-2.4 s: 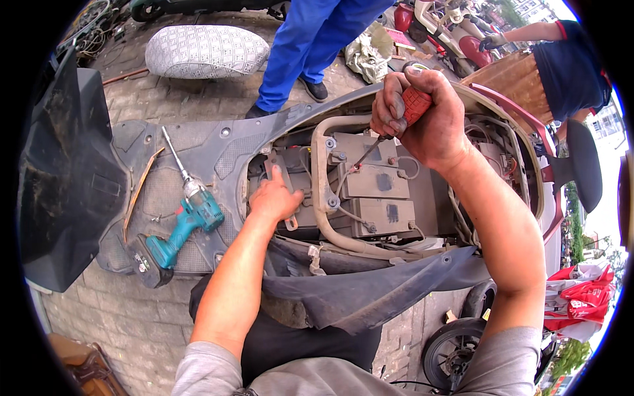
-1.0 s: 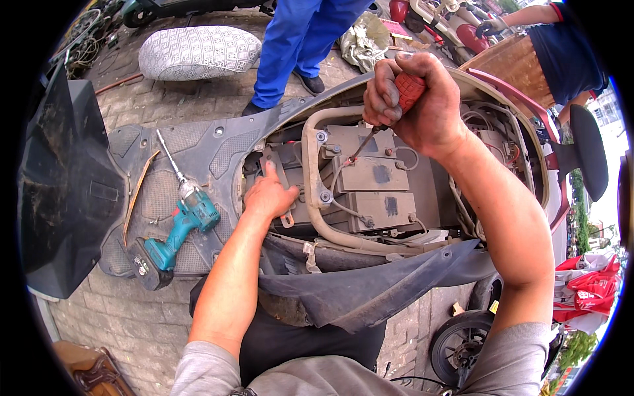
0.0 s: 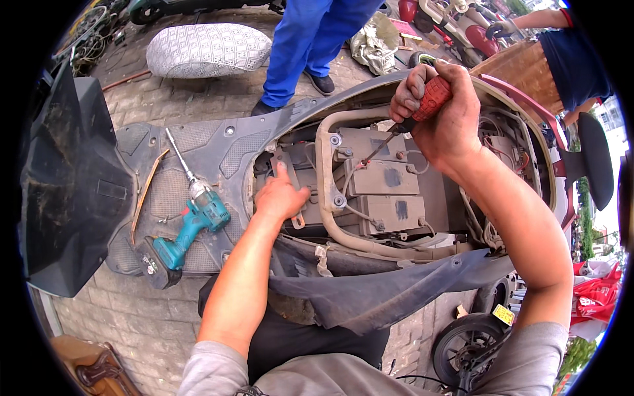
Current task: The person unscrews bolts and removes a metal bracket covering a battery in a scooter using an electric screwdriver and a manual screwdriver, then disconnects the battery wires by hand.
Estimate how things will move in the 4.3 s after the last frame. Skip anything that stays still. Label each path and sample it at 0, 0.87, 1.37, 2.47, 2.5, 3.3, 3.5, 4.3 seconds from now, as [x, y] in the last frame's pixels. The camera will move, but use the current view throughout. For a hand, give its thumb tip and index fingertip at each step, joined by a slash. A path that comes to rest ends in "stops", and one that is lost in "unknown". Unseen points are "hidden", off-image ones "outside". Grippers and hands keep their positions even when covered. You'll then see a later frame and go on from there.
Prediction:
red-handled screwdriver: [408, 122] [424, 122] [430, 109] [425, 115] [427, 117] [444, 114] stops
battery wire with red terminal: [344, 194] [344, 194] [344, 194] [345, 195] [345, 195] [361, 195] stops
left hand: [306, 190]/[276, 164] [283, 167]/[268, 156] [375, 154]/[369, 144] [349, 166]/[342, 145] [348, 164]/[342, 144] [366, 153]/[365, 141] stops
right hand: [438, 62]/[422, 94] [446, 107]/[446, 88] [434, 99]/[441, 87] [430, 107]/[428, 75] [433, 109]/[431, 78] [455, 103]/[452, 91] [452, 105]/[449, 90] [454, 106]/[452, 94]

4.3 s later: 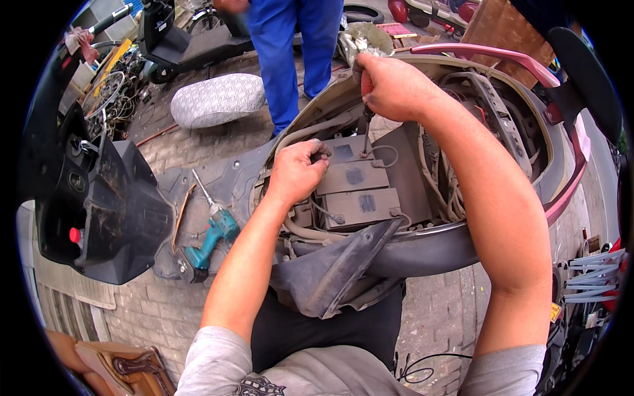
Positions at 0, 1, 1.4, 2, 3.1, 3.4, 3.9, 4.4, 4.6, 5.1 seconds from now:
red-handled screwdriver: [368, 105] [370, 107] [370, 106] [370, 105] [370, 110] [373, 110] [368, 115] [377, 132] [376, 128] hidden
battery wire with red terminal: [312, 198] [311, 200] [311, 198] [310, 199] [311, 200] [311, 197] [315, 196] [320, 195] [312, 192] [318, 183]
right hand: [376, 93]/[371, 83] [374, 93]/[375, 79] [373, 94]/[375, 79] [372, 95]/[374, 81] [360, 85]/[369, 82] [358, 72]/[353, 88] [344, 90]/[342, 105] [359, 99]/[366, 81] [378, 105]/[377, 78] [375, 106]/[372, 76]

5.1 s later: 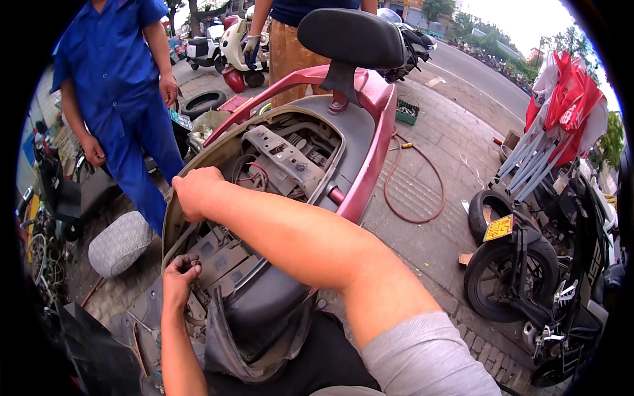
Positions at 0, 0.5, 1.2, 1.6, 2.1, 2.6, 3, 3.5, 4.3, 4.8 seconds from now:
red-handled screwdriver: hidden hidden hidden [202, 221] [193, 207] [199, 213] [205, 208] [192, 201] [214, 201] [216, 203]
battery wire with red terminal: [194, 283] [199, 288] [203, 266] [207, 271] stops
left hand: [198, 266]/[196, 259] [173, 263]/[175, 262] [203, 237]/[205, 237] [217, 237]/[217, 236] [222, 233]/[219, 233] [227, 241]/[221, 234] [228, 242]/[220, 237] [227, 232]/[223, 230] [224, 244]/[228, 228] [229, 247]/[241, 235]
right hand: [196, 208]/[188, 185] [200, 206]/[192, 185] [193, 211]/[185, 185] [177, 212]/[182, 188] [184, 201]/[187, 179] [189, 204]/[190, 189] [198, 196]/[201, 181] [185, 188]/[191, 174] [206, 196]/[214, 183] [203, 196]/[213, 182]

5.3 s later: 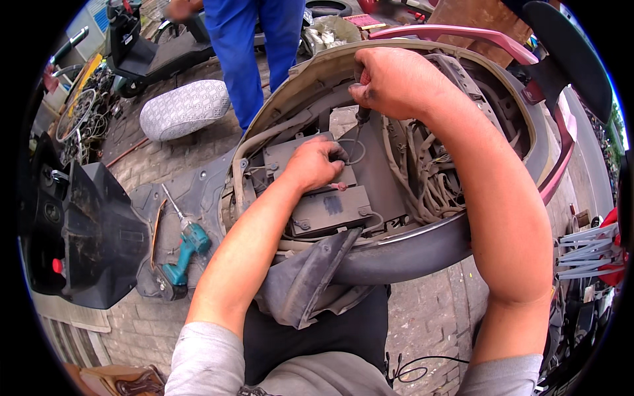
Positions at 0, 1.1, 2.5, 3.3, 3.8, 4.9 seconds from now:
red-handled screwdriver: [363, 111] [350, 113] [368, 121] [355, 123] [359, 112] [366, 116]
short gray jumper wire: [361, 148] [359, 148] [362, 149] [357, 150] [359, 148] [340, 149]
left hand: [332, 162]/[337, 154] [333, 162]/[336, 155] [345, 154]/[348, 148] [346, 150]/[347, 143] [348, 153]/[347, 144] [343, 168]/[333, 153]
right hand: [356, 90]/[371, 78] [344, 98]/[355, 81] [374, 119]/[390, 109] [371, 101]/[367, 101] [362, 100]/[369, 86] [371, 109]/[370, 89]

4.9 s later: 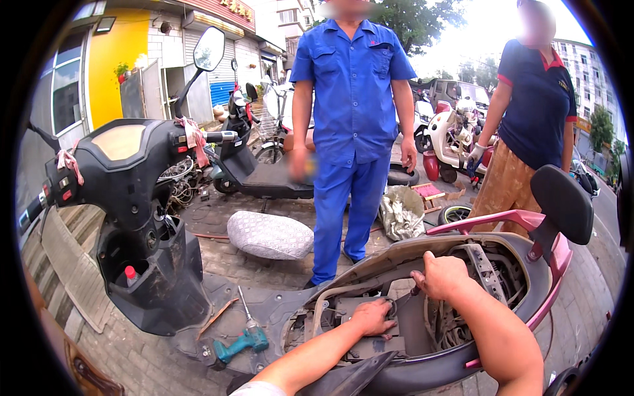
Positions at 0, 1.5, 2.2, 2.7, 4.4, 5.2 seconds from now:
red-handled screwdriver: [416, 288] [405, 288] [404, 290] [407, 268] [362, 273] [344, 279]
short gray jumper wire: [393, 308] [394, 308] [394, 308] [366, 272] [232, 320] [232, 320]
left hand: [392, 322]/[387, 310] [388, 322]/[384, 311] [391, 324]/[386, 312] [362, 300]/[356, 288] [339, 321]/[334, 306] [340, 320]/[339, 307]
right hand: [420, 284]/[422, 269] [410, 280]/[415, 266] [407, 282]/[413, 265] [412, 256]/[423, 246] [350, 272]/[367, 262] [332, 263]/[348, 260]

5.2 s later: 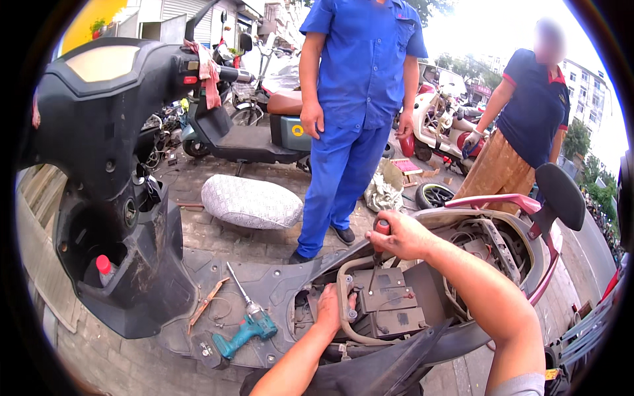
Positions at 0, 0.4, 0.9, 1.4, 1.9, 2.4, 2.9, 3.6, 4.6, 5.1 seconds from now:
red-handled screwdriver: [378, 249] [363, 249] [358, 251] [352, 259] [349, 255] [356, 257] [355, 259] [361, 255] [378, 255] [370, 256]
right hand: [369, 232]/[381, 229] [352, 213]/[350, 223] [347, 219]/[347, 232] [327, 225]/[334, 241] [329, 239]/[344, 249] [337, 230]/[343, 247] [342, 231]/[347, 252] [352, 222]/[352, 245] [385, 219]/[382, 236] [371, 224]/[370, 242]

